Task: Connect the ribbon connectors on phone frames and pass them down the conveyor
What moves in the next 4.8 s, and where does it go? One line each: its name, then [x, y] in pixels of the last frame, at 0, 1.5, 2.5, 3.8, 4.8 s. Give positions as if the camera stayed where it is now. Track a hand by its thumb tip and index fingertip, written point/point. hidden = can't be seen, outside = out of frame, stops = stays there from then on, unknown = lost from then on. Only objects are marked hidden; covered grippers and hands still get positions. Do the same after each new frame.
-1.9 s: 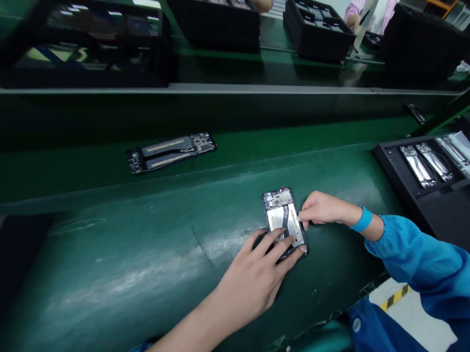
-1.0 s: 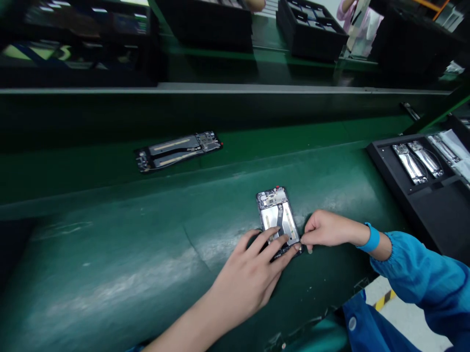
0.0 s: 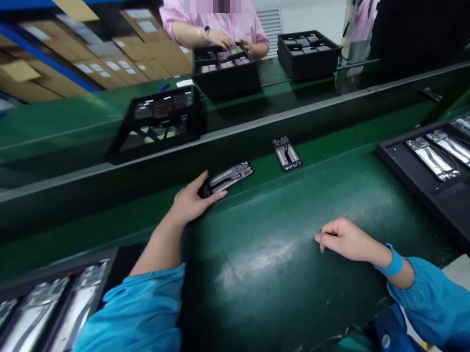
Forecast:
phone frame with black ribbon cable: hidden [286, 263] [283, 265] [280, 267] [276, 267]
right hand: [315, 238]/[324, 254] [316, 277]/[341, 271] [319, 252]/[326, 267] [317, 248]/[332, 267] [317, 258]/[313, 263]

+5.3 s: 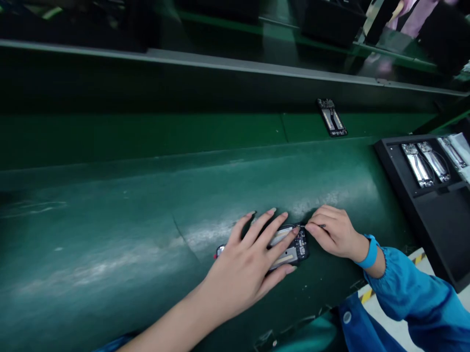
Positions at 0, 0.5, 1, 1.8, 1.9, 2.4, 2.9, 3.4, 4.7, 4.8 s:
left hand: [293, 264]/[298, 232] [290, 263]/[297, 232] [288, 261]/[294, 233] [264, 244]/[267, 227] [244, 238]/[246, 233] [247, 240]/[246, 247] [248, 239]/[246, 247] stops
right hand: [310, 224]/[310, 232] [309, 218]/[313, 231] [307, 209]/[313, 227] [300, 230]/[307, 245] stops

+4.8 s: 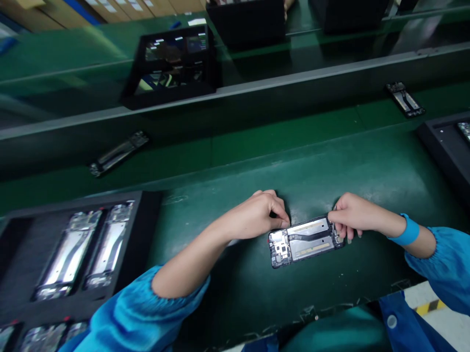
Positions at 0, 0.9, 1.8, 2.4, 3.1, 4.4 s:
phone frame with black ribbon cable: [305, 241] [305, 242] [306, 242] [306, 243] [317, 232] [329, 126]
phone frame with black ribbon cable: [120, 154] [120, 154] [120, 154] [120, 154] [120, 154] [172, 140]
left hand: [292, 226]/[289, 230] [294, 225]/[293, 230] [319, 212]/[322, 219] [317, 217]/[321, 218] [319, 217]/[321, 218] [162, 159]/[149, 154]
right hand: [334, 222]/[339, 233] [333, 222]/[338, 233] [330, 220]/[336, 232] [334, 217]/[338, 230] [330, 212]/[329, 221] [330, 154]/[329, 146]

